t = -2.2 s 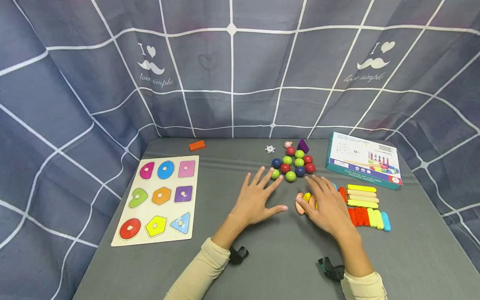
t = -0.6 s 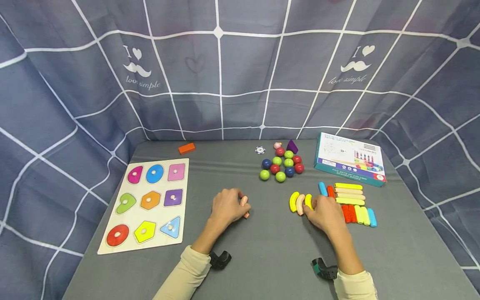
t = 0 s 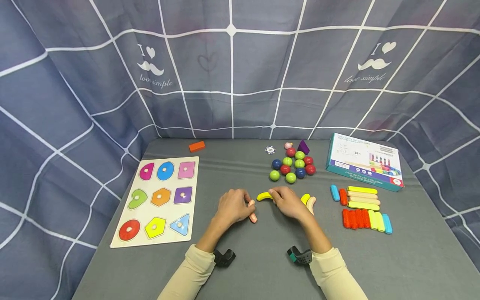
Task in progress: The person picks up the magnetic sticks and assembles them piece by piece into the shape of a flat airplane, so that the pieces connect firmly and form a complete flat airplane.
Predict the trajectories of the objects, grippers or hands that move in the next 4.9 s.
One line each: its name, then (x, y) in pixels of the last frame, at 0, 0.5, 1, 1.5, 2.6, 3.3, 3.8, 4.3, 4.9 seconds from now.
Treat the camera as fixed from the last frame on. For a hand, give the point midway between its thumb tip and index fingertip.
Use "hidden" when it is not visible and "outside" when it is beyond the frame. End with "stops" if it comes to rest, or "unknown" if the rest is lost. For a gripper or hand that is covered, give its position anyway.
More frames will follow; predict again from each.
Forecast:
peach curved magnetic stick: (252, 216) (254, 217) (252, 218) (239, 224) stops
yellow curved magnetic stick: (265, 196) (259, 196) (263, 194) (259, 199) (251, 198) (251, 199) (251, 199) (246, 201) (246, 202)
short light blue magnetic stick: (335, 193) (335, 193) (335, 193) (335, 193) (335, 193) (319, 186) (266, 198) (259, 199) (259, 200)
right hand: (270, 197) (259, 198) (260, 197) (257, 201) (292, 180) (317, 187) (262, 200) (257, 201) (288, 182)

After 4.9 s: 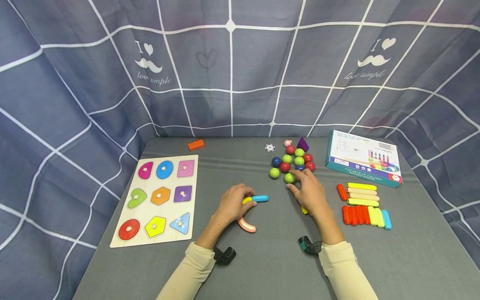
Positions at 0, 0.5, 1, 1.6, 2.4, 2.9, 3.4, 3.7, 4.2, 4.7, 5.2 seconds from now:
peach curved magnetic stick: (245, 226) (245, 226) (245, 226) (245, 226) (245, 226) (239, 216) (236, 212) stops
yellow curved magnetic stick: (247, 200) (247, 198) (244, 199) (243, 198) (240, 193) (237, 188) stops
short light blue magnetic stick: (260, 198) (260, 198) (257, 199) (256, 197) (253, 192) stops
green magnetic ball: (289, 178) (276, 196) (271, 200) (269, 198) (265, 191) stops
short red magnetic stick: (342, 192) (342, 192) (342, 192) (337, 188) (331, 184) (269, 208) (259, 218) (259, 218) (261, 211) (258, 216) (253, 216)
left hand: (254, 202) (255, 201) (255, 201) (254, 200) (250, 194) (243, 224) (245, 223) (245, 223) (246, 222) (245, 221) (250, 221)
right hand: (288, 180) (273, 199) (268, 203) (336, 183) (328, 184) (264, 212) (253, 223) (252, 224) (260, 214) (260, 219) (257, 209)

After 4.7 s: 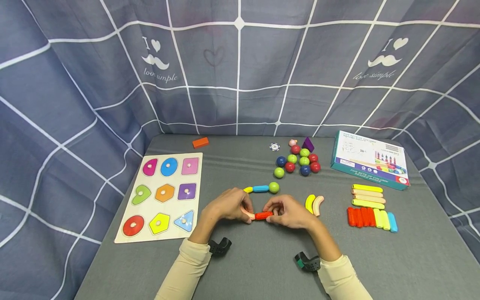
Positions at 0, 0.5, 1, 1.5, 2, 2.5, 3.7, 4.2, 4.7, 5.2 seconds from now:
green magnetic ball: (279, 172) (279, 172) (279, 174) (284, 197) (273, 213) (267, 214) stops
left hand: (250, 221) (254, 221) (253, 221) (254, 219) (254, 218) (260, 219) (264, 222) stops
right hand: (264, 219) (261, 208) (279, 177) (282, 202) (271, 220) (268, 216) (365, 186) (328, 189) (311, 196) (351, 208)

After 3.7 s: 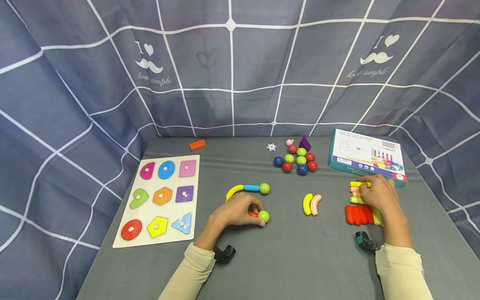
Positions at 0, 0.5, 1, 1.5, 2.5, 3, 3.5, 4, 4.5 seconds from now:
short red magnetic stick: (253, 214) (254, 215) (254, 215) (254, 215) (254, 216) (254, 216) (255, 216) (255, 217) (249, 224)
short red magnetic stick: (349, 215) (349, 215) (349, 216) (348, 217) (281, 221) (279, 227) stops
short red magnetic stick: (356, 215) (356, 215) (356, 215) (356, 215) (356, 215) (356, 215) (354, 214) (326, 196) (276, 184)
left hand: (261, 222) (262, 222) (262, 223) (262, 223) (262, 223) (262, 223) (263, 224) (263, 220) (251, 192)
right hand: (362, 184) (325, 187) (308, 195) (348, 206) (275, 225) (293, 215) (356, 219) (327, 203) (277, 185)

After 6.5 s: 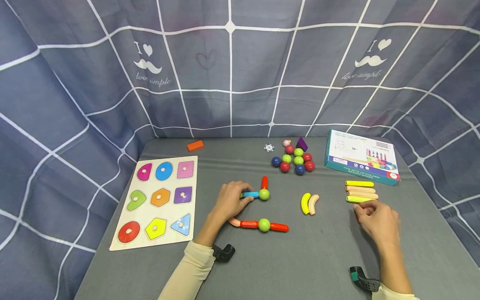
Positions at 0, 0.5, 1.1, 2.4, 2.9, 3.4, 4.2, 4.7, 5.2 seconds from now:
short red magnetic stick: (355, 210) (353, 209) (304, 217) (265, 241) stops
short red magnetic stick: (364, 211) (364, 211) (364, 211) (364, 211) (363, 210) (362, 209) (289, 199) (278, 195) (277, 194)
left hand: (252, 197) (252, 197) (263, 216) (266, 227) (263, 205) (257, 196) stops
right hand: (359, 209) (355, 218) (304, 220) (280, 236) (365, 208) (365, 215) (287, 202) (275, 197) (277, 196)

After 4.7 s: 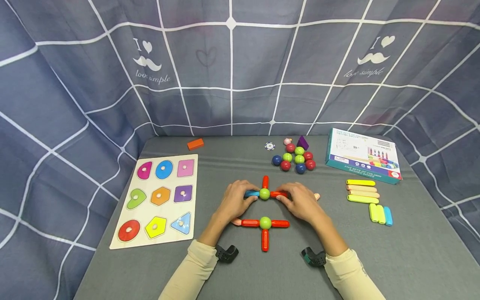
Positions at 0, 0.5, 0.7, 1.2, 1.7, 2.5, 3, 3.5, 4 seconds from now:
dark blue magnetic ball: (301, 168) (301, 168) (301, 168) (301, 168) (298, 171) (264, 171) (262, 172) stops
right hand: (276, 196) (278, 195) (287, 197) (300, 175) (296, 172) (263, 172) (260, 172) (257, 175) (272, 182)

